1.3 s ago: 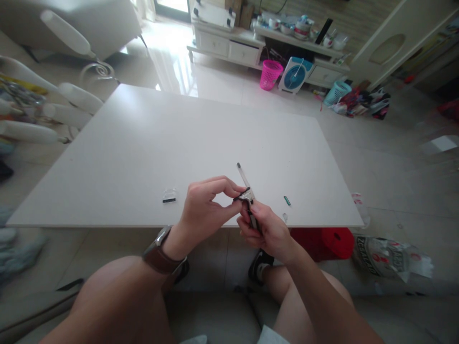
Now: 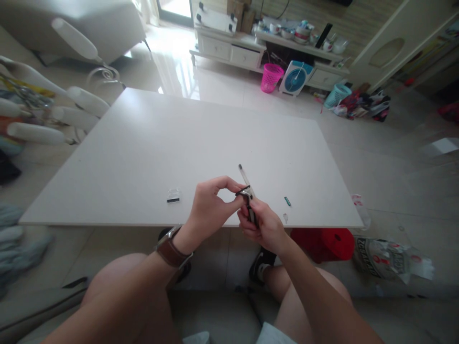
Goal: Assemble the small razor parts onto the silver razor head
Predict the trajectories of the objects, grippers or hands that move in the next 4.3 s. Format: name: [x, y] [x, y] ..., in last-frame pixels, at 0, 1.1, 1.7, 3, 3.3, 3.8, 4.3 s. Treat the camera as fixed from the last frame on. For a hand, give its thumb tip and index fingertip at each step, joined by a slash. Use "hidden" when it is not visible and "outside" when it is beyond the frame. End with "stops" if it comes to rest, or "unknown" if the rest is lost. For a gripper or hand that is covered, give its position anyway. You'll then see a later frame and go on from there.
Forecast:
silver and black razor handle: [249, 204] [251, 200] [257, 201] [260, 202] stops
black razor blade cartridge: [243, 190] [245, 185] [251, 191] [253, 188] stops
left hand: [240, 195]/[241, 195] [245, 189]/[245, 187] [250, 195]/[247, 198] [248, 191]/[253, 187] stops
right hand: [249, 197]/[248, 214] [249, 194]/[248, 210] [254, 202]/[248, 218] [258, 196]/[254, 216] [255, 198]/[253, 216] [255, 199]/[254, 217] [261, 196]/[255, 221]

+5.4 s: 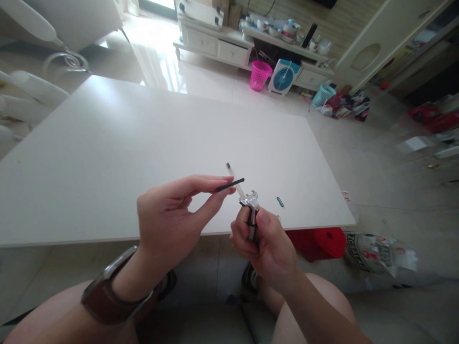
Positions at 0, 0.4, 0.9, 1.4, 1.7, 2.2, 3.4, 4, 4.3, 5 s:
silver and black razor handle: [252, 211] [252, 214] [251, 219] [262, 218] [261, 214] [258, 220] [253, 222] [252, 223] [252, 220] [251, 226]
black razor blade cartridge: [231, 184] [232, 188] [231, 189] [225, 187] [227, 195] [240, 219] [237, 219] [225, 200] [228, 206] [227, 214]
left hand: [228, 190]/[231, 183] [229, 197]/[230, 189] [228, 199]/[229, 192] [225, 192]/[221, 192] [223, 198]/[223, 196] [229, 219]/[241, 221] [226, 217]/[241, 217] [218, 199]/[226, 198] [219, 204]/[226, 201] [218, 212]/[228, 211]
right hand: [258, 207]/[247, 239] [257, 212]/[245, 244] [257, 218]/[247, 248] [272, 217]/[258, 244] [263, 214]/[257, 240] [261, 222]/[249, 243] [238, 231]/[249, 246] [241, 240]/[252, 248] [252, 226]/[252, 247] [249, 231]/[253, 251]

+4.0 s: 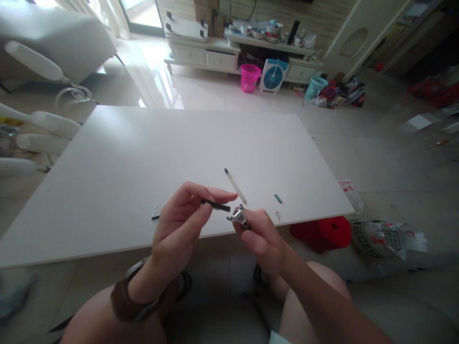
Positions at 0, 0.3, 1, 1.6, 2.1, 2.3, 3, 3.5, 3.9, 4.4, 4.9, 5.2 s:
silver and black razor handle: [242, 221] [242, 218] [242, 223] [241, 225] [240, 226] [241, 223] [265, 215] [266, 209] [252, 221] [244, 217] [242, 221] [246, 224]
black razor blade cartridge: [217, 205] [219, 209] [219, 216] [220, 218] [225, 224] [221, 219] [216, 206] [223, 203] [218, 209] [211, 217] [205, 225] hidden
left hand: [212, 205]/[217, 204] [213, 208]/[217, 206] [212, 215]/[218, 213] [214, 218]/[220, 217] [218, 221]/[225, 222] [215, 216]/[222, 215] [212, 205]/[215, 206] [224, 203]/[217, 200] [219, 201]/[219, 215] [237, 218]/[229, 233] [234, 224]/[225, 237] [226, 218]/[216, 230]
right hand: [233, 235]/[245, 241] [241, 223]/[246, 240] [238, 227]/[246, 243] [236, 231]/[246, 244] [236, 232]/[246, 243] [239, 231]/[247, 242] [274, 211]/[265, 237] [268, 193]/[272, 231] [254, 214]/[254, 237] [242, 224]/[253, 233] [240, 228]/[258, 236] [242, 229]/[260, 237]

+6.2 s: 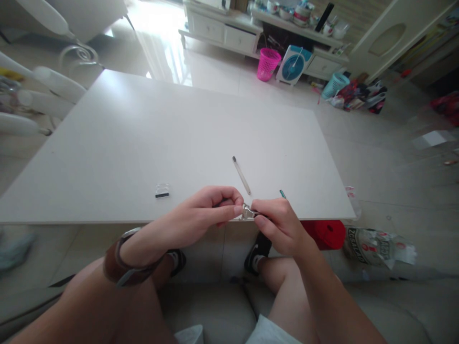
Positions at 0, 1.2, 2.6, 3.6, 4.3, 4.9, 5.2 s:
silver and black razor handle: [251, 213] [247, 209] [245, 209] [245, 212] [244, 213] [245, 219] [245, 222]
left hand: [250, 206]/[235, 218] [251, 206]/[241, 215] [245, 203]/[240, 210] [245, 211]/[239, 216] [243, 209]/[239, 216] [244, 213]/[239, 219] [243, 216]/[236, 222]
right hand: [250, 218]/[266, 228] [242, 218]/[253, 231] [241, 213]/[239, 231] [243, 218]/[243, 238] [241, 218]/[240, 236] [242, 228]/[239, 243] [242, 232]/[240, 245]

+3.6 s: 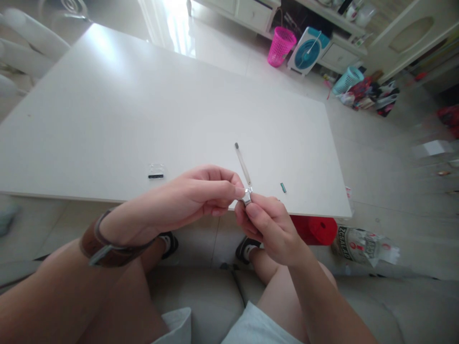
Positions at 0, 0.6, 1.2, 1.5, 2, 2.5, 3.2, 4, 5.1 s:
silver and black razor handle: [247, 200] [247, 201] [248, 207] [248, 210] [255, 203] [262, 206] [263, 208] [263, 209] [259, 213]
black razor blade cartridge: hidden hidden [223, 185] [220, 187] [212, 178] hidden hidden hidden hidden
left hand: [248, 198]/[241, 203] [246, 196]/[241, 203] [247, 200]/[241, 206] [245, 203]/[237, 209] [254, 205]/[250, 191] [258, 206]/[253, 199] [264, 205]/[254, 202] [266, 205]/[253, 205] [259, 210]/[258, 206]
right hand: [245, 205]/[242, 228] [244, 206]/[239, 225] [244, 217]/[238, 233] [244, 221]/[239, 235] [250, 215]/[250, 230] [257, 219]/[253, 232] [256, 223]/[250, 231] [255, 220]/[245, 230] [251, 229]/[242, 232]

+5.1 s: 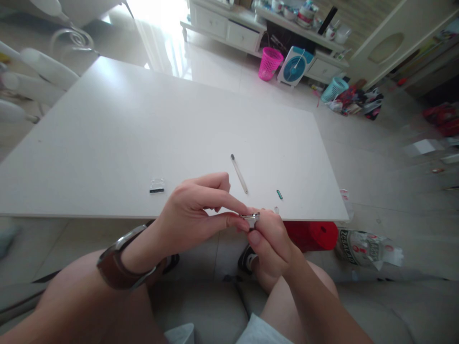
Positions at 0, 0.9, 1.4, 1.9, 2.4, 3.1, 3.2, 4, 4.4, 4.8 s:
left hand: [252, 220]/[250, 217] [252, 222]/[252, 217] [253, 222]/[251, 223] [252, 217]/[247, 212] [255, 216]/[245, 209] [257, 217]/[247, 215] [255, 217]/[249, 216] [254, 216]/[246, 211] [254, 216]/[250, 214] [251, 216]/[248, 208]
right hand: [246, 237]/[238, 241] [248, 237]/[244, 245] [249, 238]/[248, 246] [249, 235]/[244, 243] [249, 232]/[242, 241] [248, 236]/[242, 242] [246, 238]/[242, 242] [246, 239]/[247, 242] [246, 237]/[247, 241] [246, 234]/[247, 239]

